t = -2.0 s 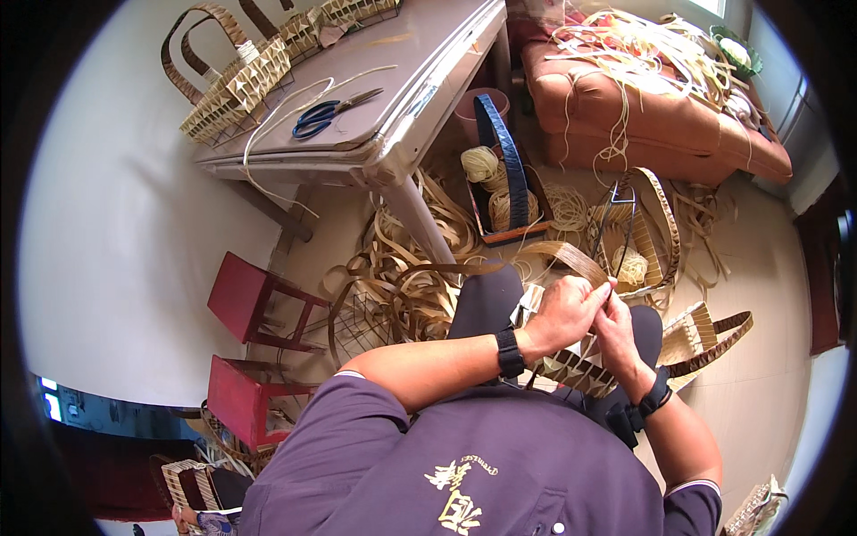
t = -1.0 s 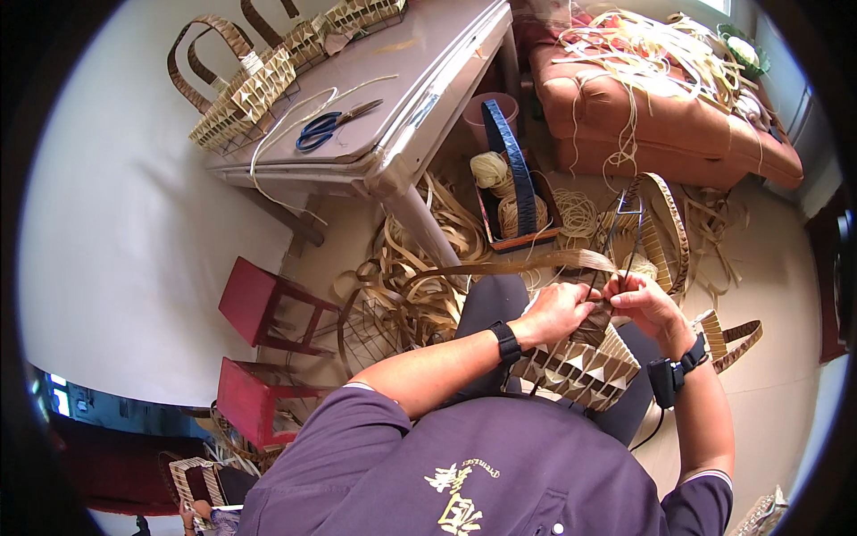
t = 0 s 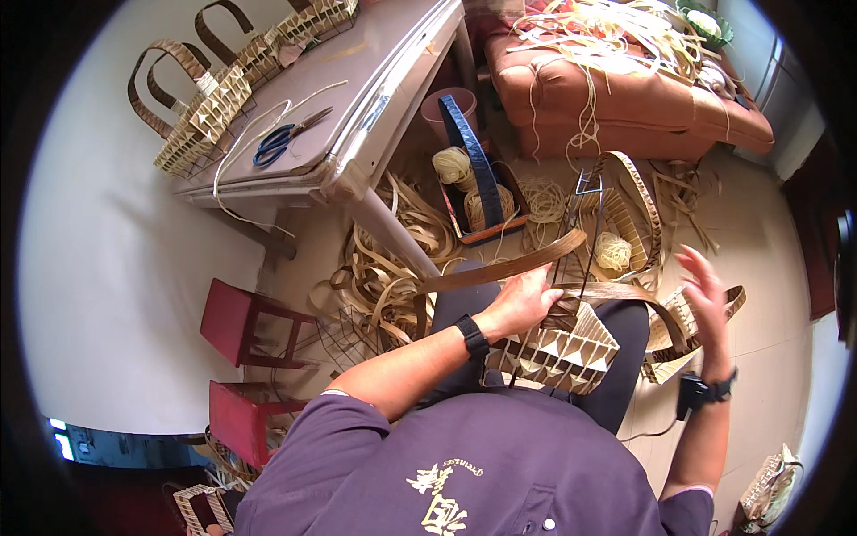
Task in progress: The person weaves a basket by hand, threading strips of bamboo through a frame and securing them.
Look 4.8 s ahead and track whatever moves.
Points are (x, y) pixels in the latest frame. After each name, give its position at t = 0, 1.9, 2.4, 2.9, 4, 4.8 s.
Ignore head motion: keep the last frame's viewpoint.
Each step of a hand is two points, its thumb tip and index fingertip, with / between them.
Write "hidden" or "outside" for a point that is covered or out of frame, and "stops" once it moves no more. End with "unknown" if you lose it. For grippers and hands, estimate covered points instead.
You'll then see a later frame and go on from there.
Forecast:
long brown weaving strip: (560, 249) (626, 231) (580, 290) (608, 289) (593, 282) (491, 258)
left hand: (568, 302)/(562, 258) (572, 306)/(565, 255) (569, 299)/(560, 302) (583, 304)/(565, 306) (570, 284)/(570, 243) (415, 272)/(416, 278)

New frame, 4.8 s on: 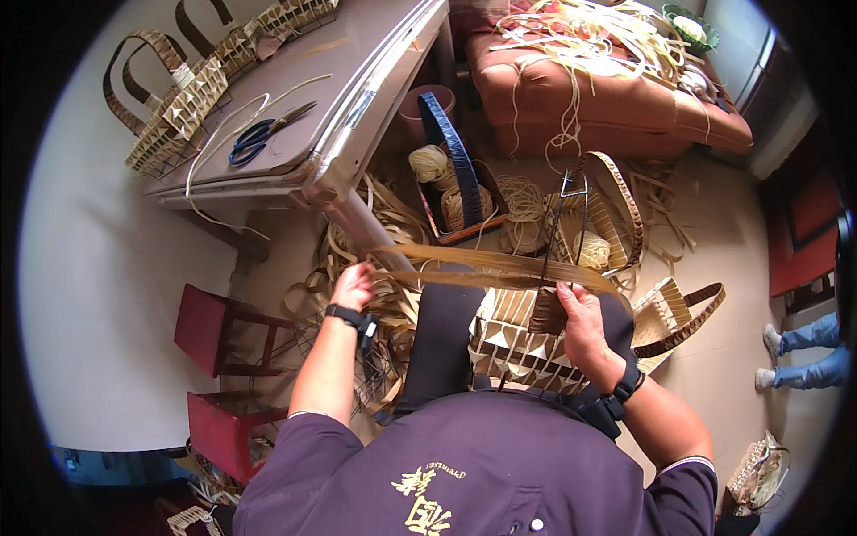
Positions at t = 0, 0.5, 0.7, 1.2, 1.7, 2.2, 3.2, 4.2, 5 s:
long brown weaving strip: (469, 259) (570, 261) (586, 274) (470, 259) (517, 280) (510, 265) (524, 266) (557, 255) (607, 262)
left hand: (389, 274)/(390, 280) (541, 271)/(560, 248) (560, 279)/(592, 254) (361, 273)/(362, 274) (474, 275)/(483, 268) (428, 282)/(425, 277) (532, 267)/(538, 278) (564, 281)/(548, 291) (553, 283)/(546, 252)
right hand: (569, 288)/(560, 288) (574, 286)/(565, 291) (577, 287)/(567, 287) (569, 288)/(565, 292) (579, 292)/(570, 291) (574, 289)/(570, 295) (576, 286)/(563, 290) (579, 276)/(574, 248) (718, 293)/(712, 293)

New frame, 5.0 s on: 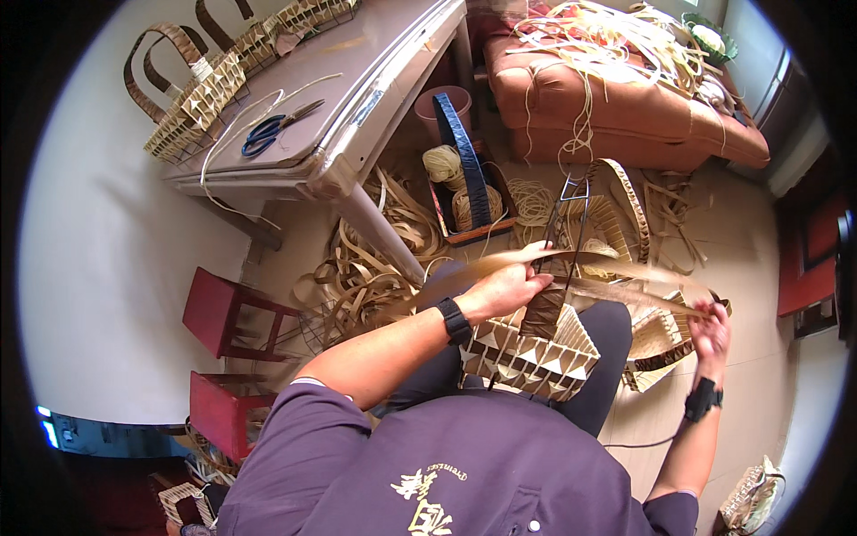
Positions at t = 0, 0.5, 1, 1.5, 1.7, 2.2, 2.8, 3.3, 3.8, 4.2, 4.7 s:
long brown weaving strip: (616, 271) (546, 237) (596, 250) (640, 320) (627, 284) (641, 229) (591, 285) (608, 286) (593, 263) (590, 247) (479, 279)
left hand: (558, 288)/(554, 257) (565, 282)/(549, 269) (565, 288)/(543, 286) (568, 291)/(558, 290) (565, 288)/(555, 288) (570, 287)/(560, 289) (568, 294)/(562, 299) (581, 303)/(563, 278) (570, 279)/(567, 269) (562, 273)/(571, 260) (382, 302)/(379, 304)
right hand: (728, 311)/(723, 310) (705, 302)/(711, 275) (672, 288)/(666, 273) (729, 400)/(736, 385) (684, 341)/(682, 331) (698, 285)/(701, 276) (632, 282)/(626, 297) (579, 296)/(580, 300) (583, 274)/(567, 282) (585, 272)/(574, 282) (577, 283)/(567, 294)

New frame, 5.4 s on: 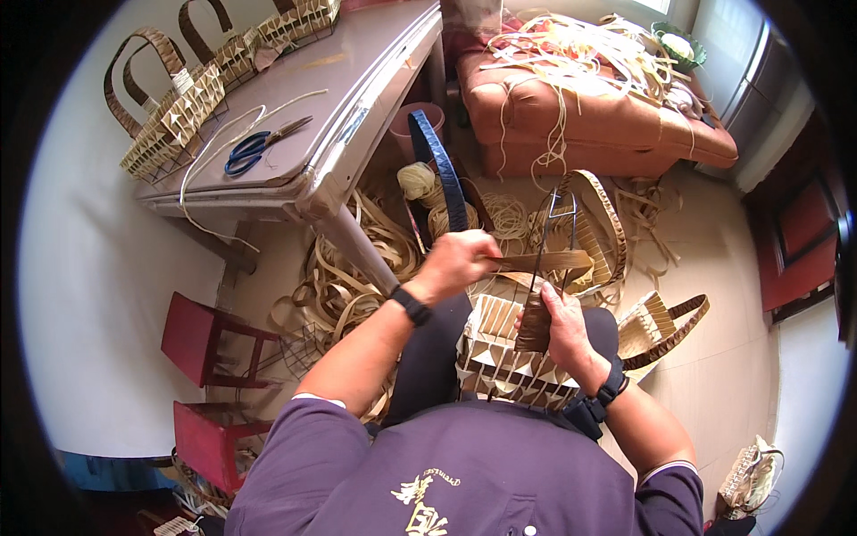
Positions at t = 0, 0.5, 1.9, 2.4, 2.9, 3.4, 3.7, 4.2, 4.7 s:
long brown weaving strip: (538, 263) (503, 289) (453, 272) (483, 253) (516, 248) (503, 236) (500, 233) (510, 244) (559, 260)
left hand: (498, 277)/(498, 270) (391, 326)/(398, 291) (530, 291)/(530, 309) (537, 293)/(521, 306) (540, 285)/(542, 268) (541, 283)/(524, 295) (542, 281)/(526, 292) (539, 282)/(536, 297) (539, 285)/(534, 302)
right hand: (557, 289)/(544, 301) (554, 295)/(543, 302) (555, 284)/(540, 296) (542, 290)/(531, 301) (549, 281)/(534, 300) (552, 264)/(555, 268) (571, 249)/(553, 255) (576, 277)/(560, 270) (704, 322)/(702, 318)

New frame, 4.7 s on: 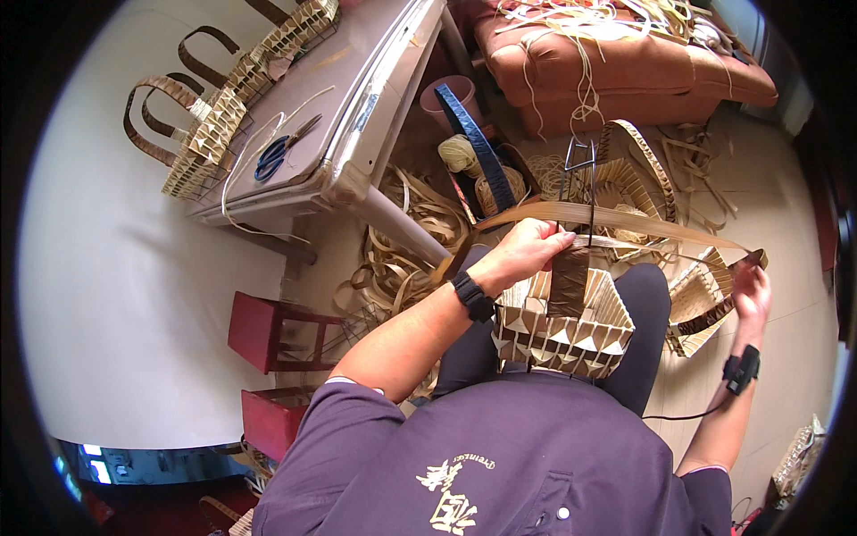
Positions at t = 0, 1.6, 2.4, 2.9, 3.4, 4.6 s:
long brown weaving strip: (609, 218) (599, 253) (589, 236) (603, 238) (612, 236) (621, 204)
left hand: (583, 246)/(581, 264) (587, 251)/(581, 263) (589, 251)/(587, 262) (596, 266)/(597, 261) (599, 268)/(601, 260) (599, 235)/(609, 197)
right hand: (770, 279)/(767, 276) (658, 230)/(661, 228) (677, 213)/(651, 237) (646, 242)/(657, 239) (656, 224)/(647, 244) (596, 226)/(588, 237)

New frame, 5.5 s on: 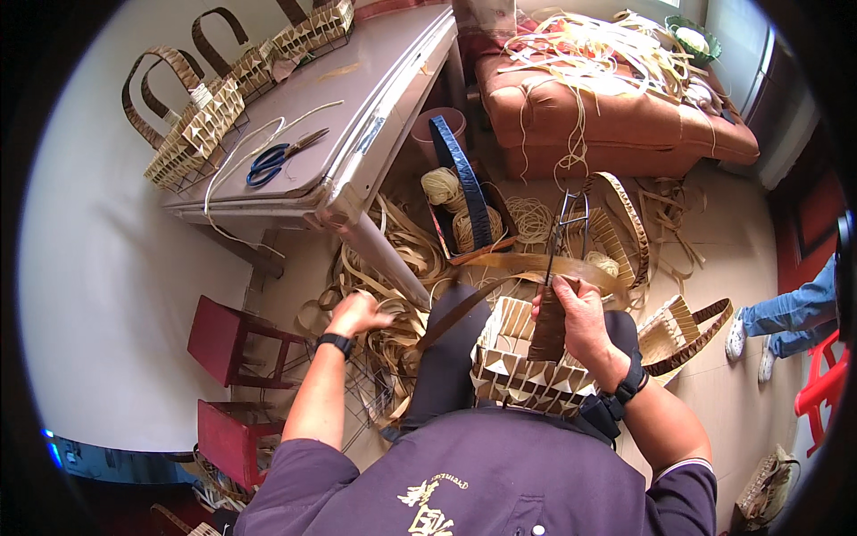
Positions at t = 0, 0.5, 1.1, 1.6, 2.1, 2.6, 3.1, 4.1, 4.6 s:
long brown weaving strip: (516, 263) (578, 255) (509, 310) (517, 246) (504, 272) (483, 255) (504, 246) (502, 252) (555, 225)
left hand: (386, 328)/(375, 322) (542, 265)/(547, 261) (375, 329)/(375, 321) (454, 290)/(448, 310) (381, 307)/(391, 307) (534, 267)/(535, 289) (581, 287)/(567, 293) (566, 283)/(567, 258) (569, 279)/(556, 271)
right hand: (561, 280)/(550, 290) (574, 279)/(562, 289) (564, 279)/(553, 289) (567, 280)/(555, 293) (561, 279)/(550, 289) (564, 275)/(549, 282) (571, 274)/(548, 287) (595, 296)/(569, 267) (626, 253)/(615, 237)

